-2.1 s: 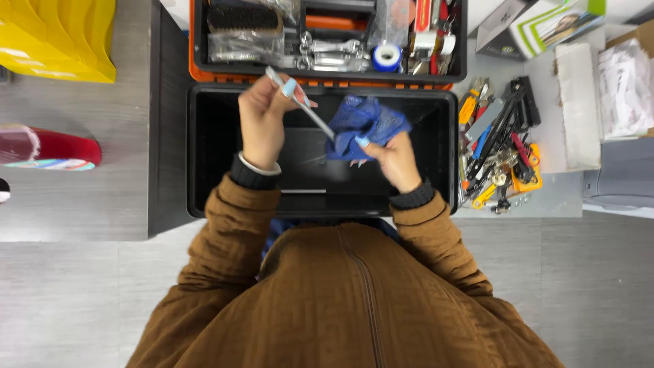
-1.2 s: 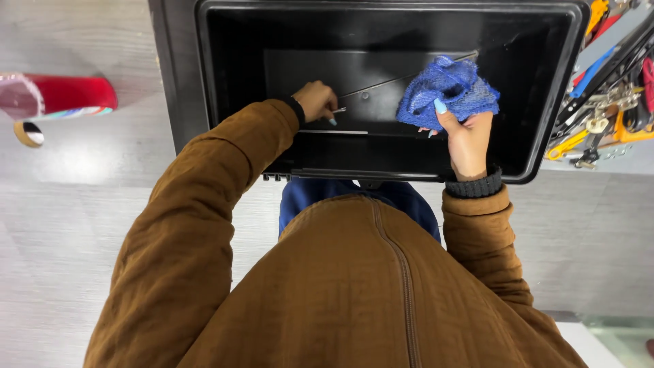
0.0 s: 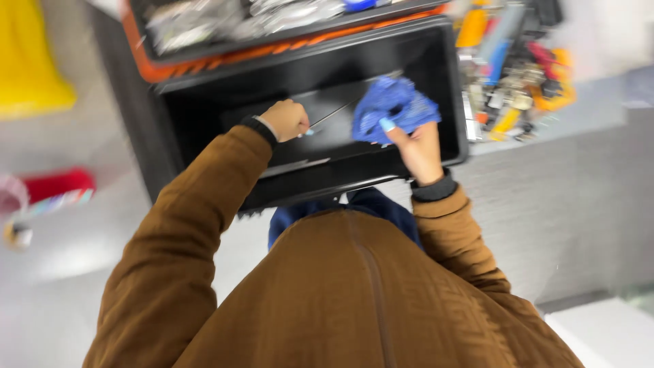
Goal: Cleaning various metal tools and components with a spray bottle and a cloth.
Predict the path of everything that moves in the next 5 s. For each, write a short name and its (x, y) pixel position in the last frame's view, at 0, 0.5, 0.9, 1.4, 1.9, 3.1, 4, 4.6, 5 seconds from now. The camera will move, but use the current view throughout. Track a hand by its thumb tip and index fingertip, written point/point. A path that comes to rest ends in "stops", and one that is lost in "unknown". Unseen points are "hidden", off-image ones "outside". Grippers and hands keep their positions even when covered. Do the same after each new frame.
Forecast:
blue cloth: (393, 109) (509, 161) (529, 196) (525, 201) (524, 178) (488, 71) (469, 29) (438, 82) (476, 36)
flat silver metal bracket: (498, 36) (498, 36) (498, 36) (498, 36) (555, 35) outside (586, 127) (643, 76) (612, 126)
left hand: (303, 132)/(304, 132) (435, 86)/(439, 81) (452, 95)/(454, 92) (463, 75)/(456, 52) (473, 56)/(462, 53) (447, 120)/(451, 108) (403, 129)/(407, 124) (399, 123)/(396, 123) (396, 133)/(397, 128)
right hand: (384, 120)/(385, 107) (494, 168)/(515, 156) (517, 200)/(532, 192) (515, 204)/(528, 198) (513, 182)/(524, 173) (465, 92)/(473, 77) (474, 34)/(479, 12) (419, 102)/(424, 90) (473, 41)/(480, 22)

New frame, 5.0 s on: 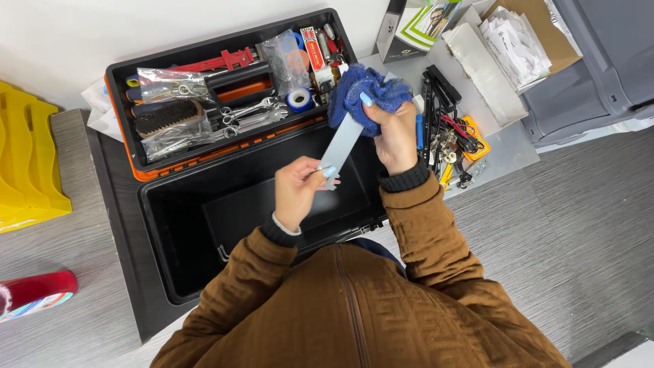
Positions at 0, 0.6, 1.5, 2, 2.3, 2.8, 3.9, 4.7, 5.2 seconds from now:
blue cloth: (368, 97) (348, 117) (358, 128) (332, 150) (337, 149) (312, 165) (466, 174) (465, 202) (462, 202)
flat silver metal bracket: (348, 133) (315, 107) (334, 143) (291, 139) (247, 125) (247, 151) (341, 176) (373, 178) (369, 183)
left hand: (327, 171)/(329, 167) (318, 163)/(324, 150) (316, 185)/(315, 156) (281, 112)/(284, 108) (216, 119)/(223, 128) (252, 155)/(252, 126) (350, 172)/(347, 171) (361, 190)/(365, 184) (352, 188)/(357, 187)
right hand: (366, 101)/(368, 89) (335, 133)/(335, 120) (337, 139)/(341, 128) (314, 169)/(317, 148) (342, 157)/(337, 139) (315, 155)/(305, 148) (473, 168)/(466, 163) (470, 201)/(464, 197) (467, 201)/(461, 199)

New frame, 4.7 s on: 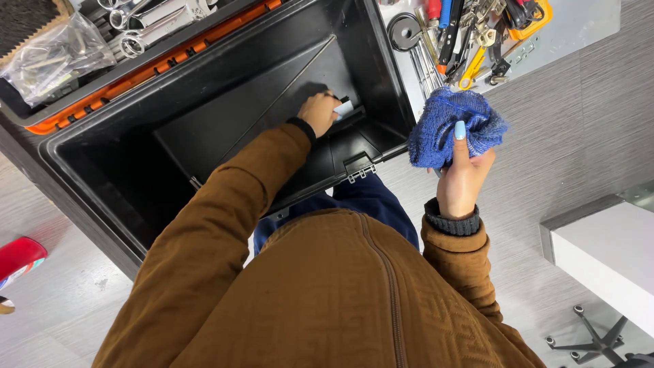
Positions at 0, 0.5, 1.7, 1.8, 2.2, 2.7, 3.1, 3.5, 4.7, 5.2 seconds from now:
blue cloth: (456, 128) (452, 127) (454, 126) (452, 125) (462, 124) (458, 139) (468, 139) (463, 123) outside outside
flat silver metal bracket: (341, 109) (337, 118) (318, 129) stops
long black metal hinge arm: (426, 16) (426, 16) (426, 16) (426, 16) (426, 16) (426, 16) outside outside outside outside
left hand: (338, 117)/(342, 108) (328, 118)/(334, 115) (322, 122)/(320, 114) (323, 122)/(321, 113) (347, 73)/(352, 65) (407, 27)/(405, 24) (399, 59)/(382, 63) (402, 38)/(398, 38) (379, 85)/(381, 61) (384, 95)/(380, 69)
right hand: (461, 127)/(455, 120) (457, 126)/(451, 122) (460, 124)/(452, 121) (457, 121)/(451, 117) (468, 118)/(461, 114) (460, 135)/(452, 137) (470, 137)/(462, 135) (466, 121)/(454, 122) (432, 38)/(443, 35) (417, 34)/outside

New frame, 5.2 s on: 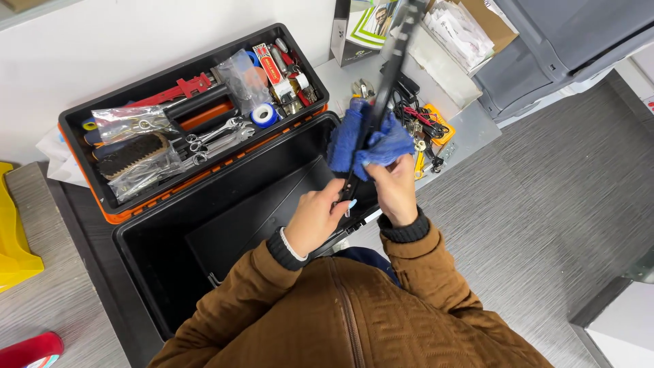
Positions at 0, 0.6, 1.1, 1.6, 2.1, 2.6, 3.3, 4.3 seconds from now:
blue cloth: (368, 140) (366, 137) (376, 112) (368, 72) (331, 149) (314, 172) (306, 174) (289, 147)
long black metal hinge arm: (380, 100) (383, 102) (378, 110) (354, 122) (311, 98) (237, 109) (230, 105) (204, 130)
left hand: (348, 200)/(343, 185) (346, 207)/(342, 192) (345, 209)/(341, 199) (343, 216)/(349, 202) (305, 186)/(312, 186) (265, 110)/(284, 102) (276, 106)/(264, 110) (281, 150)/(277, 132)
right hand: (364, 164)/(371, 143) (373, 161)/(370, 132) (376, 119)/(382, 96) (371, 78)/(372, 66) (338, 161)/(334, 149) (329, 179)/(320, 168) (314, 188)/(311, 162) (287, 150)/(284, 141)

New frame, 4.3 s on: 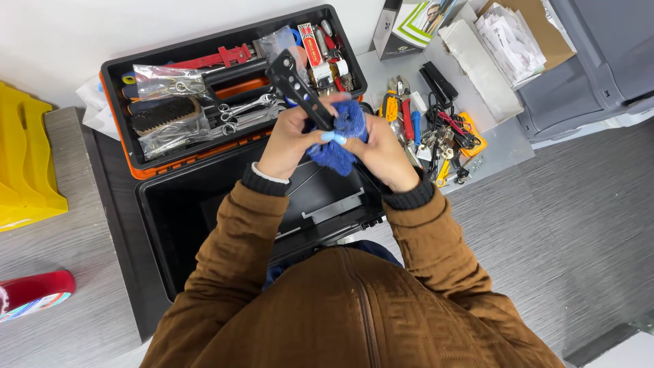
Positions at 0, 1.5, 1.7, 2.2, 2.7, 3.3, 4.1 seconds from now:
blue cloth: (340, 136) (365, 98) (370, 100) (360, 128) (376, 147) (353, 177) (362, 176)
long black metal hinge arm: (310, 102) (350, 135) (349, 137) (315, 159) (283, 179) (279, 172) (266, 171)
left hand: (335, 137)/(335, 118) (336, 162)/(341, 168) (328, 166)/(335, 170) (290, 169)/(296, 175) (271, 193)/(280, 178) (275, 181)/(279, 170) (310, 173)/(310, 167)
right hand: (338, 138)/(336, 128) (366, 100)/(372, 85) (375, 101)/(383, 87) (361, 132)/(360, 116) (371, 145)/(370, 133) (349, 175)/(349, 165) (358, 175)/(363, 162)

